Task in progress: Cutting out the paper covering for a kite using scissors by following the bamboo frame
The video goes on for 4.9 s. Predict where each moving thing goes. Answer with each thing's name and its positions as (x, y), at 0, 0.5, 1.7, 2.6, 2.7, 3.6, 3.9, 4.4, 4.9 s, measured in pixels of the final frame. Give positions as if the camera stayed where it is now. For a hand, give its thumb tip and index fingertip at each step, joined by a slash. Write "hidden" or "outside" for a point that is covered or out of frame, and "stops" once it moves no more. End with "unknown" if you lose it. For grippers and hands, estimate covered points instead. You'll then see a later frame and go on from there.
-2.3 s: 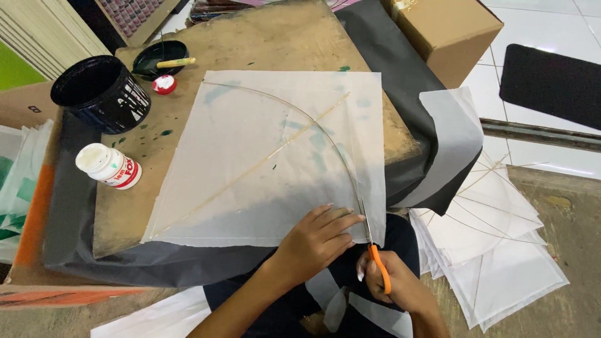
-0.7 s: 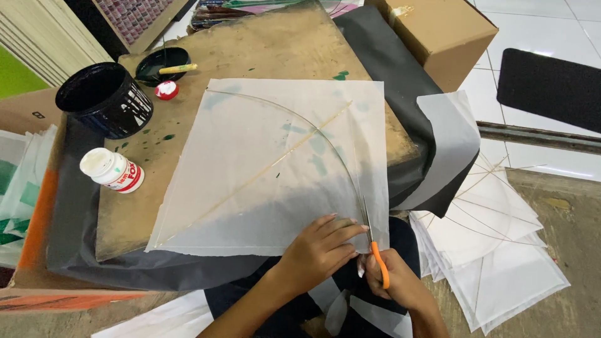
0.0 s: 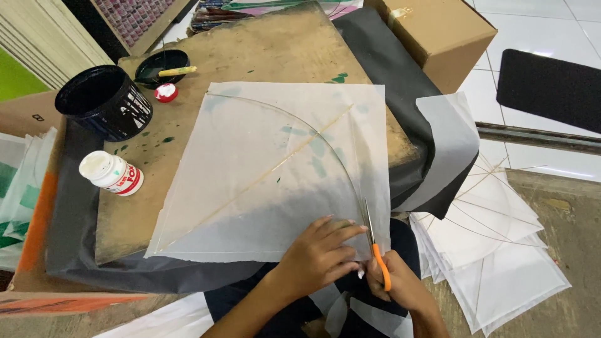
orange-handled scissors: (375, 245) (376, 244) (375, 242) (375, 238) (375, 238) (376, 234) stops
left hand: (359, 265)/(350, 257) (334, 201)/(333, 182) (340, 227)/(345, 190) (342, 233)/(347, 197) (343, 235)/(347, 198) (343, 239)/(348, 203) (342, 242)/(347, 205) (352, 296)/(366, 248) (343, 271)/(354, 267)
right hand: (366, 256)/(388, 296) (368, 252)/(388, 295) (365, 253)/(386, 289) (364, 248)/(380, 277) (364, 250)/(382, 275) (369, 245)/(365, 249) (368, 244)/(372, 254) (373, 245)/(363, 242) (368, 246)/(367, 255)

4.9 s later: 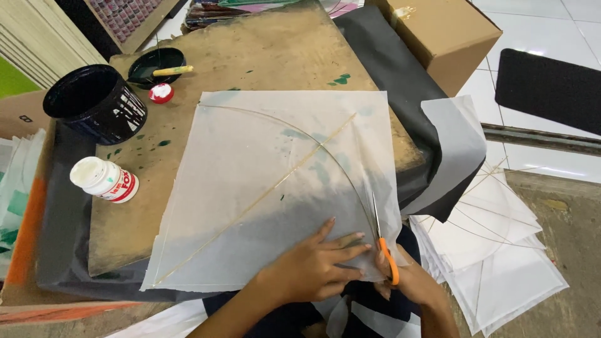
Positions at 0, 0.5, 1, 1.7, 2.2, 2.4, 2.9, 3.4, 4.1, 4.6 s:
orange-handled scissors: (381, 239) (382, 239) (380, 238) (379, 235) (379, 231) (379, 231) (380, 229) (377, 227) stops
left hand: (348, 281)/(359, 277) (350, 264)/(351, 242) (342, 245)/(348, 210) (341, 255)/(348, 222) (342, 258)/(348, 226) (341, 259)/(348, 227) (341, 260)/(348, 229) (340, 261)/(348, 230) (350, 229)/(355, 188) (352, 236)/(358, 197)
right hand: (373, 254)/(371, 262) (375, 252)/(373, 256) (373, 253)/(381, 268) (372, 250)/(376, 276) (372, 244)/(370, 243) (371, 239)/(366, 231) (371, 240)/(363, 234) (368, 242)/(374, 248) (373, 240)/(370, 245) (367, 238)/(372, 252)

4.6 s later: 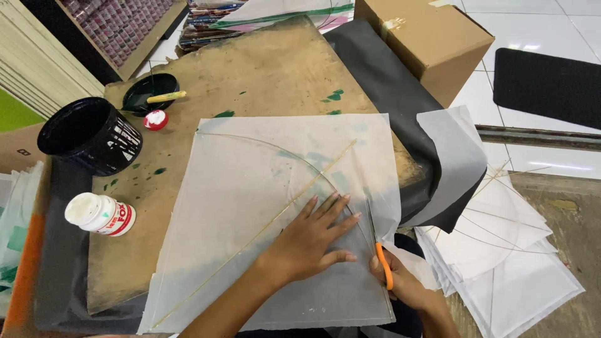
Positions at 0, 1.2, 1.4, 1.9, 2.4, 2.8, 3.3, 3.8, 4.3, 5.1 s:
white paper kite with bamboo frame: (279, 219) (279, 225) (280, 224) (282, 226) (282, 228) (280, 227) (278, 228) (278, 226) (283, 230) (282, 233)
left hand: (354, 258)/(358, 216) (361, 283)/(366, 240) (358, 266)/(360, 224) (357, 274)/(360, 233) (359, 280)/(362, 238) (359, 282)/(361, 241) (359, 287)/(359, 249) (357, 276)/(359, 237) (349, 256)/(352, 216) (349, 258)/(352, 217)
right hand: (370, 257)/(376, 271) (367, 255)/(382, 274) (367, 254)/(382, 270) (367, 253)/(376, 265) (367, 257)/(380, 267) (366, 253)/(376, 267) (370, 253)/(369, 264) (374, 252)/(366, 261) (378, 255)/(362, 255) (373, 255)/(356, 256)

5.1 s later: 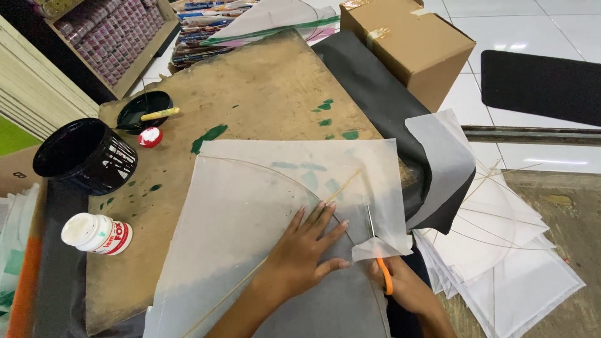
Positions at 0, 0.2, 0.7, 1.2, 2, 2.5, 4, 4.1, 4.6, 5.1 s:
left hand: (346, 264)/(348, 223) (347, 266)/(348, 225) (346, 266)/(348, 225) (349, 272)/(349, 231) (347, 274)/(348, 234) (347, 275)/(349, 234) (344, 273)/(343, 233) (344, 274)/(344, 235) (345, 280)/(347, 241) (344, 284)/(346, 245)
right hand: (370, 259)/(353, 261) (370, 261)/(358, 271) (368, 261)/(380, 282) (367, 257)/(355, 266) (367, 256)/(355, 263) (364, 254)/(355, 264) (369, 255)/(358, 245) stops

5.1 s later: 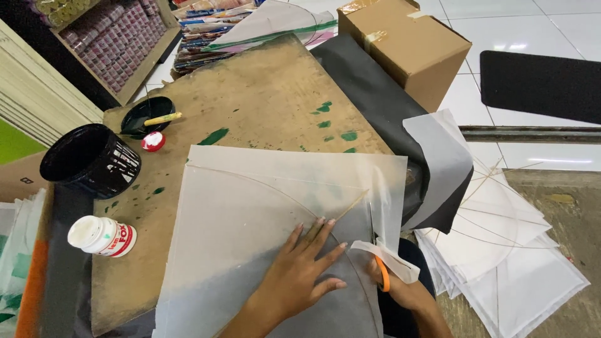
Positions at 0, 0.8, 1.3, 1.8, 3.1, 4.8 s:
right hand: (370, 260)/(358, 248) (371, 259)/(359, 251) (366, 262)/(364, 263) (373, 266)/(373, 274) (373, 263)/(364, 253) (374, 259)/(363, 251)

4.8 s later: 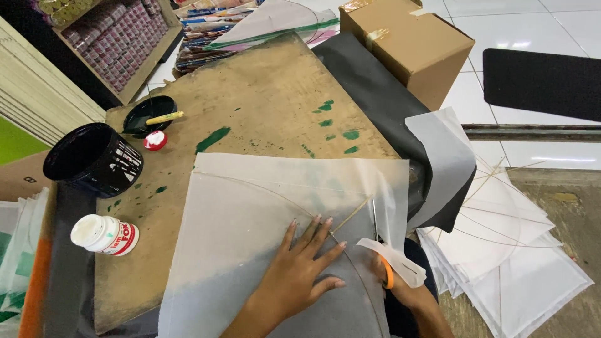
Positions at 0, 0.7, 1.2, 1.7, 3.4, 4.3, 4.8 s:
orange-handled scissors: (378, 244) (377, 244) (379, 244) (380, 242) (382, 237) (379, 231) (378, 230)
white paper kite with bamboo frame: (281, 253) (279, 252) (281, 250) (282, 250) (278, 275) (285, 269) (284, 267)
left hand: (343, 283)/(345, 244) (343, 283)/(343, 246) (342, 281)/(344, 244) (342, 281)/(343, 243) (341, 267)/(338, 231) stops
right hand: (376, 257)/(365, 250) (388, 252)/(371, 251) (390, 251)/(375, 251) (393, 251)/(378, 246) (376, 245)/(389, 264) (384, 244)/(379, 242) (397, 240)/(375, 235)

